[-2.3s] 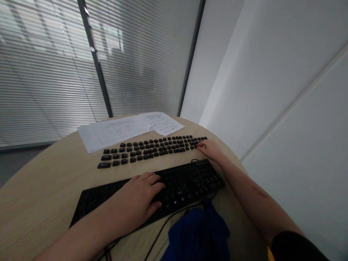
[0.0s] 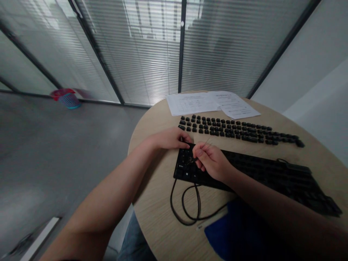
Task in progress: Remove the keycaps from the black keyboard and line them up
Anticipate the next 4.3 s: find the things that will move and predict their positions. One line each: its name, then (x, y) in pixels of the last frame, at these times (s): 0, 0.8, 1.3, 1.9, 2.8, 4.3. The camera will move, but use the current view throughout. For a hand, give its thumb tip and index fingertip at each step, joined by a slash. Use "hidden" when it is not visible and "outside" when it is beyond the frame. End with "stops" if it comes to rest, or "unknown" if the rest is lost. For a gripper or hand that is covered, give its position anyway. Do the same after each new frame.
wire keycap puller with black handle: (199, 154) (195, 160) (200, 160) (200, 160) (200, 160) (196, 165)
left hand: (189, 148)/(192, 149) (189, 147)/(192, 148) (189, 148)/(191, 147) (189, 147)/(190, 147) (190, 147)/(191, 147) (180, 173)/(187, 160)
right hand: (192, 149)/(194, 159) (182, 168)/(186, 173) (188, 162)/(191, 171) (192, 160)/(192, 168) (193, 160)/(194, 169) (186, 170)/(188, 171)

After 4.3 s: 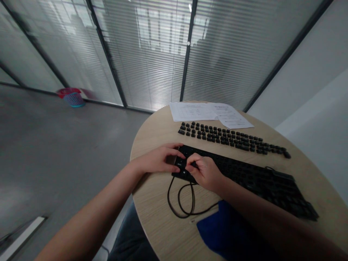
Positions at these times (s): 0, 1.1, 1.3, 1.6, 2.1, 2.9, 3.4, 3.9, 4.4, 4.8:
left hand: (179, 172)/(185, 161) (177, 166)/(179, 165) (177, 166)/(178, 165) (177, 166)/(179, 165) (178, 166)/(179, 166) (178, 166)/(178, 166) (177, 166)/(178, 165) (178, 166)/(178, 166) (179, 166)/(178, 167) (176, 170)/(179, 163)

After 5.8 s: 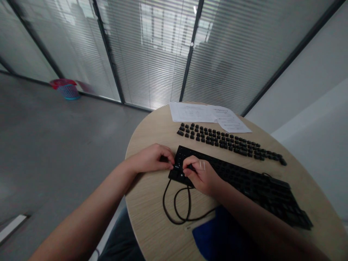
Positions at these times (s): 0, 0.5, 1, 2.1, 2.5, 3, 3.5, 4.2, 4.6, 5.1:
wire keycap puller with black handle: (191, 167) (192, 167) (194, 170) (202, 170) (203, 170) (201, 166) (195, 166) (206, 155) stops
wide black keycap: (177, 167) (178, 168) (178, 167) (177, 167) (178, 168) (180, 167) (181, 167) (181, 154) (180, 132) (180, 139)
left hand: (173, 168)/(175, 168) (174, 169)/(175, 169) (174, 169)/(176, 169) (174, 169)/(176, 169) (174, 169)/(176, 169) (177, 168)/(177, 168) (175, 168)/(174, 171) (177, 157)/(173, 157) (175, 133)/(172, 135) (173, 141)/(176, 140)
right hand: (182, 170)/(183, 172) (183, 168)/(185, 171) (184, 171)/(187, 174) (194, 170)/(195, 178) (195, 169)/(197, 178) (191, 167)/(193, 172) (186, 170)/(187, 171) (197, 154)/(197, 157) stops

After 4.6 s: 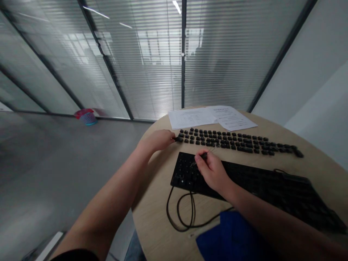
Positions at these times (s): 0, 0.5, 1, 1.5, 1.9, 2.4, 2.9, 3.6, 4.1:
wire keycap puller with black handle: (204, 157) (204, 156) (205, 156) (205, 156) (204, 157) (205, 158) (202, 160) (200, 162) (200, 165)
wide black keycap: (178, 139) (178, 146) (178, 146) (179, 144) (180, 147) (179, 146) (176, 143) stops
left hand: (174, 140)/(173, 143) (174, 149)/(177, 147) (175, 147)/(177, 146) (177, 147)/(178, 145) (177, 149)/(179, 148) (176, 147)/(178, 146) (186, 160)/(181, 159) (181, 176)/(177, 167) (180, 175)/(177, 167)
right hand: (194, 156)/(195, 160) (194, 157)/(196, 161) (195, 155)/(197, 161) (194, 156)/(196, 161) (194, 157)/(196, 161) (194, 157)/(196, 161) (193, 161)/(194, 166) (191, 165)/(193, 169) (189, 169)/(192, 173)

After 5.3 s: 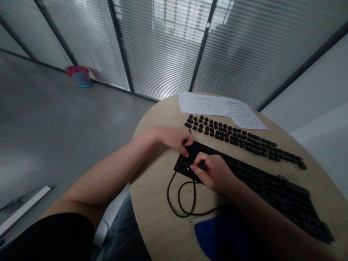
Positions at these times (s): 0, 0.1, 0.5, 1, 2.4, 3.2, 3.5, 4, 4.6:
wire keycap puller with black handle: (202, 165) (205, 162) (216, 154) (217, 149) (220, 148) (222, 156) (217, 159) (212, 165) (209, 166)
small black keycap: hidden hidden (197, 161) (199, 149) (193, 132) hidden hidden hidden hidden
left hand: (186, 157)/(182, 147) (186, 157)/(183, 147) (186, 156)/(183, 148) (198, 151)/(200, 150) (190, 133)/(193, 133) (207, 150)/(206, 153) (208, 155)/(204, 157) (207, 154)/(208, 157) (209, 152)/(208, 153)
right hand: (190, 167)/(196, 172) (192, 165)/(197, 170) (205, 151)/(207, 158) (207, 146)/(206, 150) (210, 144)/(210, 150) (210, 155)/(213, 160) (206, 160)/(209, 165) (200, 167)/(202, 170) (197, 168)/(199, 170)

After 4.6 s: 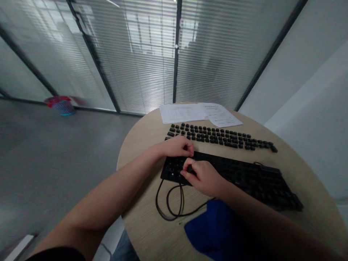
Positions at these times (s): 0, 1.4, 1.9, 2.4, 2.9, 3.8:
wire keycap puller with black handle: (191, 169) (197, 168) (209, 154) stops
small black keycap: hidden hidden (190, 156) (191, 155) (185, 140) (183, 141)
left hand: (191, 155)/(191, 157) (186, 154)/(189, 156) (189, 156)/(191, 155) (185, 157)/(192, 157) (183, 143)/(187, 140) (180, 143)/(183, 142)
right hand: (181, 173)/(184, 175) (187, 171)/(190, 177) (200, 152)/(202, 159) (198, 150)/(199, 156) stops

